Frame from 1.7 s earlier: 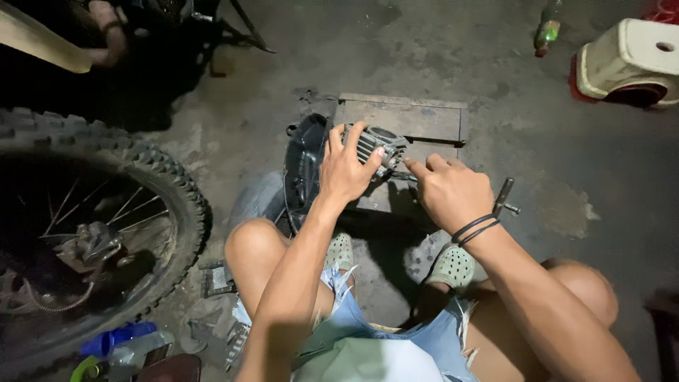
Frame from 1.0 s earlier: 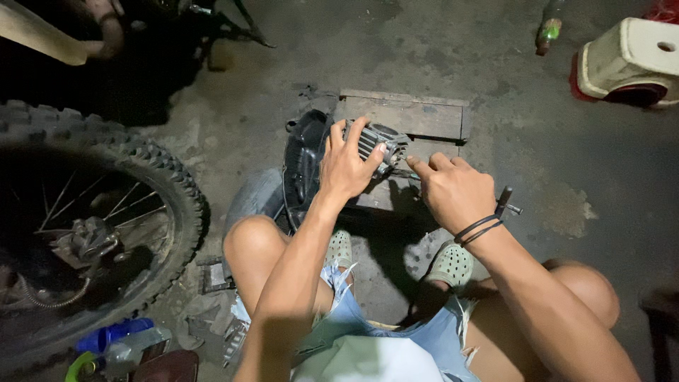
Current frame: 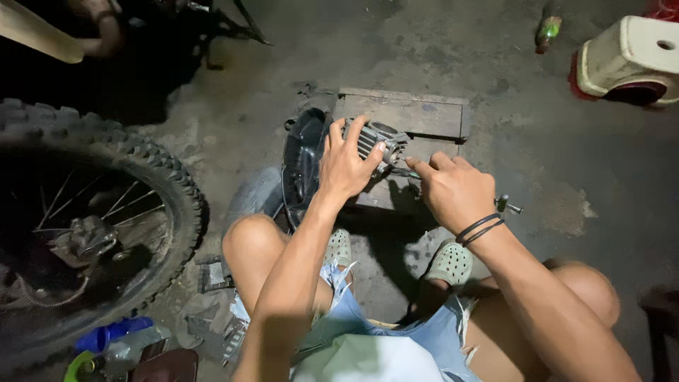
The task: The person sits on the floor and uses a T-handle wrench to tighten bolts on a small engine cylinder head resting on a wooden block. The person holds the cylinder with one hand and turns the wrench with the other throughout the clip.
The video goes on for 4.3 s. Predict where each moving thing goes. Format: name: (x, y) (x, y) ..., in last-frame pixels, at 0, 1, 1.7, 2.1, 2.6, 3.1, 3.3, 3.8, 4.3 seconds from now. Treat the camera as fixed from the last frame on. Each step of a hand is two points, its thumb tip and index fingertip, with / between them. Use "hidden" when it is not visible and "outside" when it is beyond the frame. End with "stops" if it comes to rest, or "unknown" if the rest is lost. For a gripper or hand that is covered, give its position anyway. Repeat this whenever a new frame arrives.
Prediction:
finned metal engine cylinder head: (377, 145) (378, 146) (388, 121) (384, 117) (379, 137) (375, 144) stops
metal T-handle wrench: (463, 186) (459, 186) (462, 166) (469, 164) (485, 181) (461, 182) stops
left hand: (385, 147)/(365, 120) (385, 149)/(367, 121) (405, 153)/(375, 108) (407, 142)/(371, 99) (397, 161)/(370, 114) (388, 170)/(365, 123) (390, 171)/(367, 125) stops
right hand: (428, 179)/(417, 168) (416, 181)/(413, 175) (430, 153)/(420, 142) (437, 150)/(428, 140) (450, 171)/(443, 161) (429, 181)/(419, 164) (429, 180)/(421, 159) (427, 178)/(418, 160) (433, 175)/(420, 161)

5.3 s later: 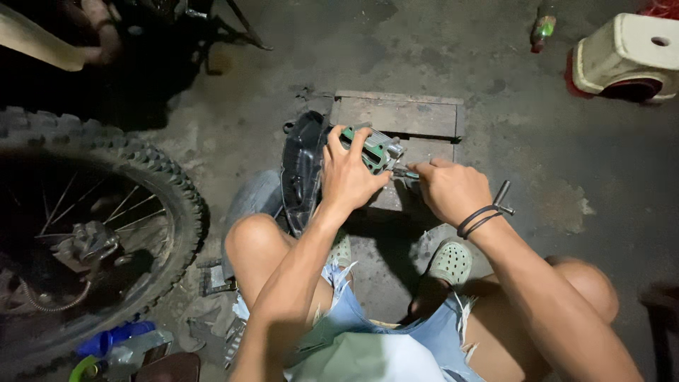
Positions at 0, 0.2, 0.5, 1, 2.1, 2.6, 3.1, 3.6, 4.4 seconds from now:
finned metal engine cylinder head: (375, 150) (373, 151) (370, 153) (359, 153) stops
left hand: (388, 178)/(368, 134) (387, 178)/(367, 136) (383, 181)/(361, 137) (374, 180)/(346, 140) (376, 182)/(350, 141) stops
right hand: (426, 182)/(416, 174) (424, 185)/(414, 179) (419, 185)/(412, 180) (416, 189)/(410, 187) (413, 181)/(410, 180) (414, 180)/(410, 178) (411, 183)/(404, 180) (409, 185)/(407, 187) (414, 184)/(408, 180)

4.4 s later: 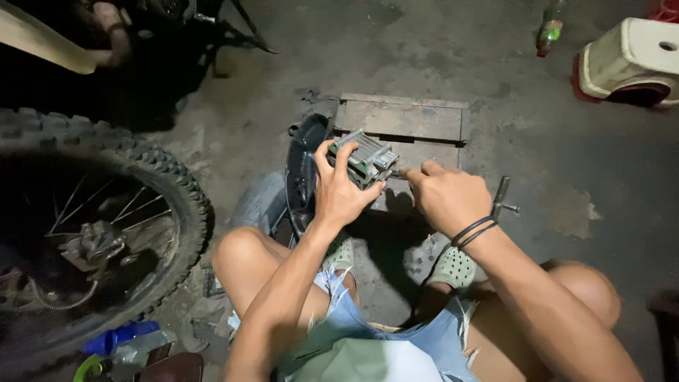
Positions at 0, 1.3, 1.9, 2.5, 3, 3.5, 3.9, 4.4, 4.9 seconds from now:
left hand: (380, 185)/(356, 145) (382, 186)/(358, 145) (382, 186)/(357, 145) (385, 183)/(360, 141) stops
right hand: (419, 188)/(413, 183) (418, 187)/(416, 185) (416, 183)/(414, 183) (420, 183)/(418, 178) (425, 176)/(419, 167) (426, 180)/(415, 168) (430, 182)/(421, 172) (429, 178)/(417, 167) (426, 181)/(419, 173)

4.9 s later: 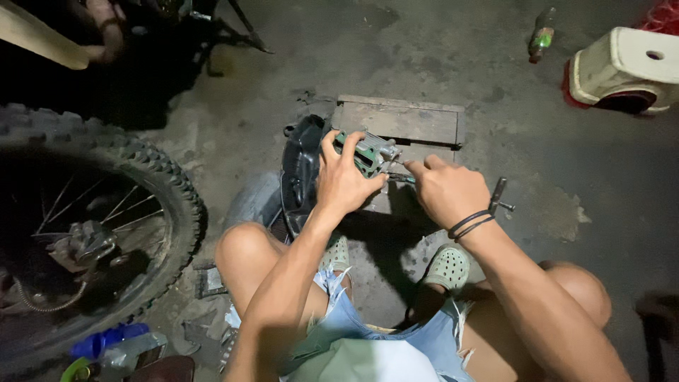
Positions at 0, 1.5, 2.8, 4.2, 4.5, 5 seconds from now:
metal T-handle wrench: (455, 185) (454, 190) (452, 186) (478, 164) (476, 164) (501, 158)
right hand: (423, 182)/(416, 174) (422, 187)/(415, 186) (417, 181)/(412, 181) (442, 156)/(438, 148) (452, 166)/(444, 140) (485, 114)/(494, 88)

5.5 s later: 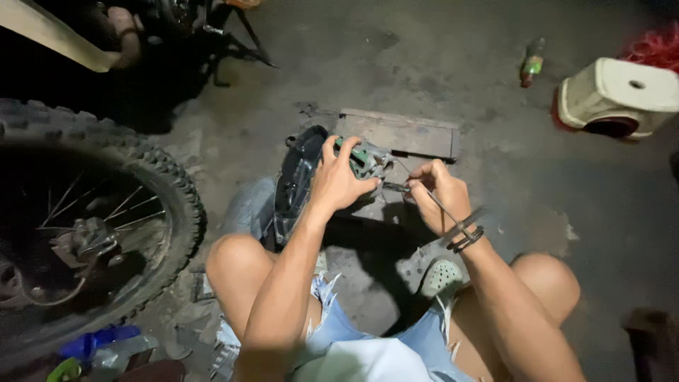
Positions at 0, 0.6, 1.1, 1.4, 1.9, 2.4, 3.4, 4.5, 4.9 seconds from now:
right hand: (412, 183)/(412, 176) (406, 188)/(409, 186) (401, 188)/(405, 183) (403, 189)/(408, 186) (403, 185)/(407, 187) (406, 186)/(410, 185) (404, 188)/(407, 188) stops

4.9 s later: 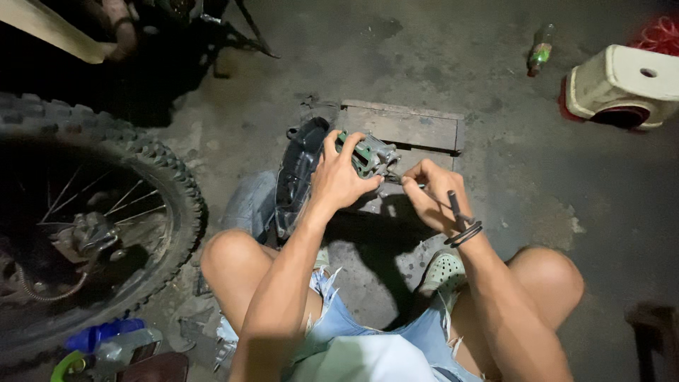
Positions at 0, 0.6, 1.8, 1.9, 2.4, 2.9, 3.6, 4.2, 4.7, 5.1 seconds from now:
metal T-handle wrench: (434, 197) (443, 191) (434, 184) (432, 186) (433, 186) (434, 183) (436, 184) (431, 186) (439, 184) (437, 185)
right hand: (407, 181)/(408, 182) (412, 174)/(414, 174) (411, 166)/(412, 168) (406, 171)/(409, 174) (406, 172)/(409, 174) (410, 172)/(411, 173) (410, 168)/(413, 171) (404, 173)/(408, 175) stops

